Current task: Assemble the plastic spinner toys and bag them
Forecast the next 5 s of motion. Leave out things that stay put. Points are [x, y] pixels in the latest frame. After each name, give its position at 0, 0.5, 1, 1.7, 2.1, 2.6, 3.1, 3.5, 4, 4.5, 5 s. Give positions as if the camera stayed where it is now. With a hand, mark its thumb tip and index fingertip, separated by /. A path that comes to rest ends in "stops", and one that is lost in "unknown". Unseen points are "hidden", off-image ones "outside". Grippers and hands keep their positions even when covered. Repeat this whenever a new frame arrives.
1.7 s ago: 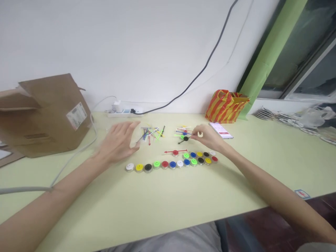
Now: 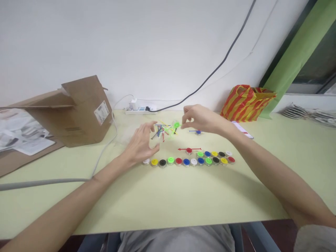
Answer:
small clear plastic bag: [159, 134] [158, 135] [158, 130] [157, 110] [155, 117] [139, 115] [144, 113] [151, 115] [151, 119] [159, 130] [161, 134]
black arrow spinner: [158, 132] [158, 132] [159, 132] [146, 127] [151, 128] [158, 129] [158, 130] [160, 129] [158, 131] hidden hidden
green arrow spinner: [176, 125] hidden hidden [150, 127] [158, 135] [150, 133] [152, 132] [154, 132] [153, 134] [153, 138] [157, 141]
blue arrow spinner: [198, 132] [198, 132] [198, 132] [198, 132] hidden hidden hidden hidden [198, 132] [185, 98] [170, 124]
left hand: [157, 144]/[158, 125] [159, 145]/[161, 126] [157, 141]/[154, 115] [153, 133]/[145, 111] [167, 138]/[161, 120] [164, 137]/[164, 134] [162, 139]/[162, 135] [165, 140]/[164, 133] [164, 136]/[161, 132] [163, 139]/[163, 135] [167, 143]/[167, 138]
right hand: [182, 127]/[185, 129] [163, 135]/[160, 139] [168, 125]/[165, 129] [176, 110]/[167, 111] [172, 125]/[148, 110] [170, 128]/[171, 131] [176, 138]/[177, 141] [181, 138]/[177, 140] [203, 135]/[202, 133] [195, 96]/[190, 101] [177, 118]/[177, 124]

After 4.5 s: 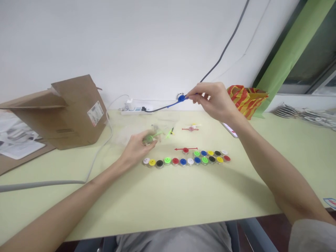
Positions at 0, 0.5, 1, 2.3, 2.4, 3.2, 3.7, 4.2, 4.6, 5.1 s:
small clear plastic bag: [155, 131] [158, 134] [158, 138] [160, 133] [154, 126] [136, 117] [136, 118] [135, 117] [144, 119] [143, 122]
green arrow spinner: [149, 139] [153, 142] [156, 147] [154, 144] [154, 142] [142, 133] [142, 133] [141, 131] hidden hidden
blue arrow spinner: [181, 98] [166, 124] [160, 131] [153, 137] [153, 136] [139, 127] [140, 127] [139, 127] [142, 131] [142, 134]
green round spinner base: [167, 160] [167, 160] [167, 160] [167, 160] [167, 160] [168, 171] [168, 167] [168, 163] stops
left hand: [159, 140]/[159, 136] [164, 143]/[163, 139] [168, 150]/[167, 145] [165, 149]/[164, 136] [165, 147]/[163, 134] [155, 133]/[148, 124] [155, 133]/[149, 124] [153, 131]/[146, 121] [155, 133]/[151, 124] [156, 134]/[152, 125]
right hand: [191, 96]/[186, 101] [173, 118]/[173, 124] [170, 120]/[169, 130] [168, 119]/[170, 121] [171, 111]/[170, 114] [171, 171]/[170, 169] [158, 170]/[161, 160] [187, 128]/[185, 129] [197, 128]/[195, 125] [197, 121]/[197, 122]

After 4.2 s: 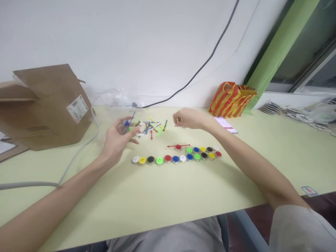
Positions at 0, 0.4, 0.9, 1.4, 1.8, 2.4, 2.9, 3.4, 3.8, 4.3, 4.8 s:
small clear plastic bag: [122, 113] [132, 115] [131, 119] [135, 122] [141, 127] [137, 124] [137, 123] [136, 125] [138, 125] [136, 126] [145, 131]
blue arrow spinner: [127, 124] [131, 129] [130, 132] [134, 135] [134, 138] [135, 136] [133, 136] [133, 136] [133, 137] [134, 137] [137, 140]
white arrow spinner: [185, 120] [185, 119] [186, 117] [171, 95] [153, 108] [145, 128] [137, 133] hidden hidden hidden hidden
red arrow spinner: [183, 126] [183, 126] [183, 126] [183, 126] [183, 126] [183, 126] [179, 128] [176, 129] [176, 129] [179, 128] [166, 96]
left hand: [142, 128]/[135, 118] [145, 131]/[140, 121] [146, 131]/[141, 122] [147, 135]/[145, 128] [149, 138]/[148, 130] [152, 138]/[149, 125] [150, 134]/[148, 130] [150, 135]/[148, 131] [151, 136]/[148, 132] [152, 137]/[148, 133] [153, 141]/[151, 134]
right hand: [179, 126]/[177, 126] [189, 125]/[187, 122] [190, 118]/[189, 119] [178, 90]/[178, 95] [168, 100]/[168, 105] [180, 95]/[170, 97] [182, 131]/[182, 128] [181, 130]/[182, 131] [177, 128]/[175, 126] [179, 130]/[181, 129] [177, 91]/[171, 97]

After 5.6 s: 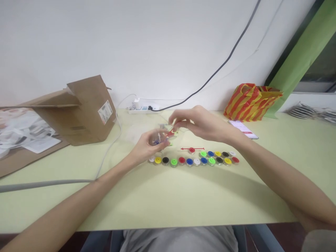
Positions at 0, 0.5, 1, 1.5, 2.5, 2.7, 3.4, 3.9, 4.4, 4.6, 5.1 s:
small clear plastic bag: [163, 138] [168, 143] [166, 148] [166, 135] [163, 130] [164, 131] [169, 142] [169, 147] [171, 129] [174, 136] [172, 134]
black arrow spinner: hidden hidden hidden [169, 145] hidden hidden hidden hidden [172, 147] [174, 152] hidden
green arrow spinner: hidden [160, 149] [159, 152] [163, 146] hidden hidden hidden hidden [169, 144] hidden hidden
blue arrow spinner: [156, 142] [157, 143] [159, 144] [159, 139] [158, 140] [158, 142] [161, 148] [162, 148] [167, 139] [170, 142] [165, 144]
red arrow spinner: [170, 134] [173, 139] [168, 142] [164, 130] [164, 133] [165, 135] hidden hidden hidden hidden hidden
yellow arrow spinner: hidden hidden hidden hidden [195, 106] [191, 107] [177, 133] [176, 144] [172, 129] [182, 138] [181, 142]
left hand: [172, 142]/[170, 133] [166, 137]/[172, 136] [163, 132]/[170, 137] [174, 154]/[172, 131] [172, 143]/[166, 136] [172, 146]/[167, 139] [175, 155]/[173, 144] [173, 153]/[173, 143] [173, 151]/[172, 128] [172, 149]/[173, 131] [173, 150]/[173, 136]
right hand: [181, 124]/[172, 128] [180, 127]/[175, 134] [174, 124]/[175, 135] [175, 119]/[175, 123] [202, 102]/[199, 107] [196, 96]/[195, 100] [181, 121]/[180, 125] [174, 134]/[178, 141] [175, 110]/[175, 117] [174, 112]/[174, 119] [178, 102]/[181, 114]

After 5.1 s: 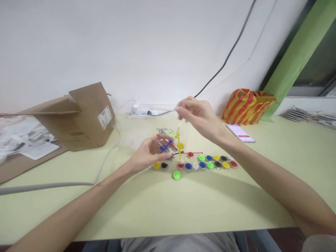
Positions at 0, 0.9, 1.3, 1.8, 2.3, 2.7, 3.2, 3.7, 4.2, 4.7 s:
small clear plastic bag: [171, 139] [164, 135] [171, 144] [165, 140] [164, 139] [163, 140] [162, 141] [163, 143] [167, 140] [214, 113]
blue arrow spinner: [164, 148] [161, 140] [169, 149] [158, 144] hidden hidden hidden hidden [163, 145] hidden
red arrow spinner: hidden [168, 134] [175, 142] [165, 139] [165, 141] [165, 142] hidden hidden hidden hidden
yellow arrow spinner: [180, 146] [175, 137] [182, 145] [171, 143] [170, 141] [170, 143] [170, 143] [170, 143] [174, 140] hidden
left hand: [172, 155]/[171, 140] [168, 146]/[164, 135] [160, 133]/[158, 133] [154, 129]/[152, 129] [152, 130]/[154, 137] [150, 134]/[148, 143] [150, 134]/[148, 145] [160, 139]/[160, 143] [154, 133]/[153, 135] [152, 135]/[155, 129]
right hand: [176, 109]/[179, 120] [174, 114]/[177, 120] [171, 114]/[173, 124] [169, 118]/[168, 124] [169, 124]/[172, 135] [171, 127]/[179, 134] [164, 140]/[164, 135] [169, 135]/[171, 141] [177, 123]/[176, 129] [215, 102]/[217, 105]

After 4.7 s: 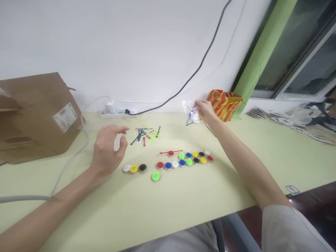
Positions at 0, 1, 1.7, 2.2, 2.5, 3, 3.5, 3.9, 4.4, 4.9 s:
small clear plastic bag: [192, 113] [201, 132] stops
red arrow spinner: [171, 153] [171, 153] [173, 138] stops
green round spinner base: [155, 176] [155, 176] [155, 176] [155, 176] [155, 176] [155, 176] [150, 173] [151, 168] stops
left hand: [127, 138]/[130, 131] [134, 145]/[141, 145] [140, 154]/[145, 158] [131, 150]/[138, 154] [133, 153]/[139, 157] [147, 176]/[152, 163] [143, 175]/[149, 166] [143, 172]/[148, 168] [138, 153]/[145, 155] [138, 152]/[146, 151]
right hand: [193, 102]/[196, 105] [201, 116]/[199, 111] [174, 139]/[173, 141] [168, 144]/[164, 146] [162, 136]/[156, 137] [190, 139]/[183, 140] [155, 176]/[156, 177] [158, 172]/[155, 171] [181, 147]/[179, 148] [180, 152]/[181, 154]

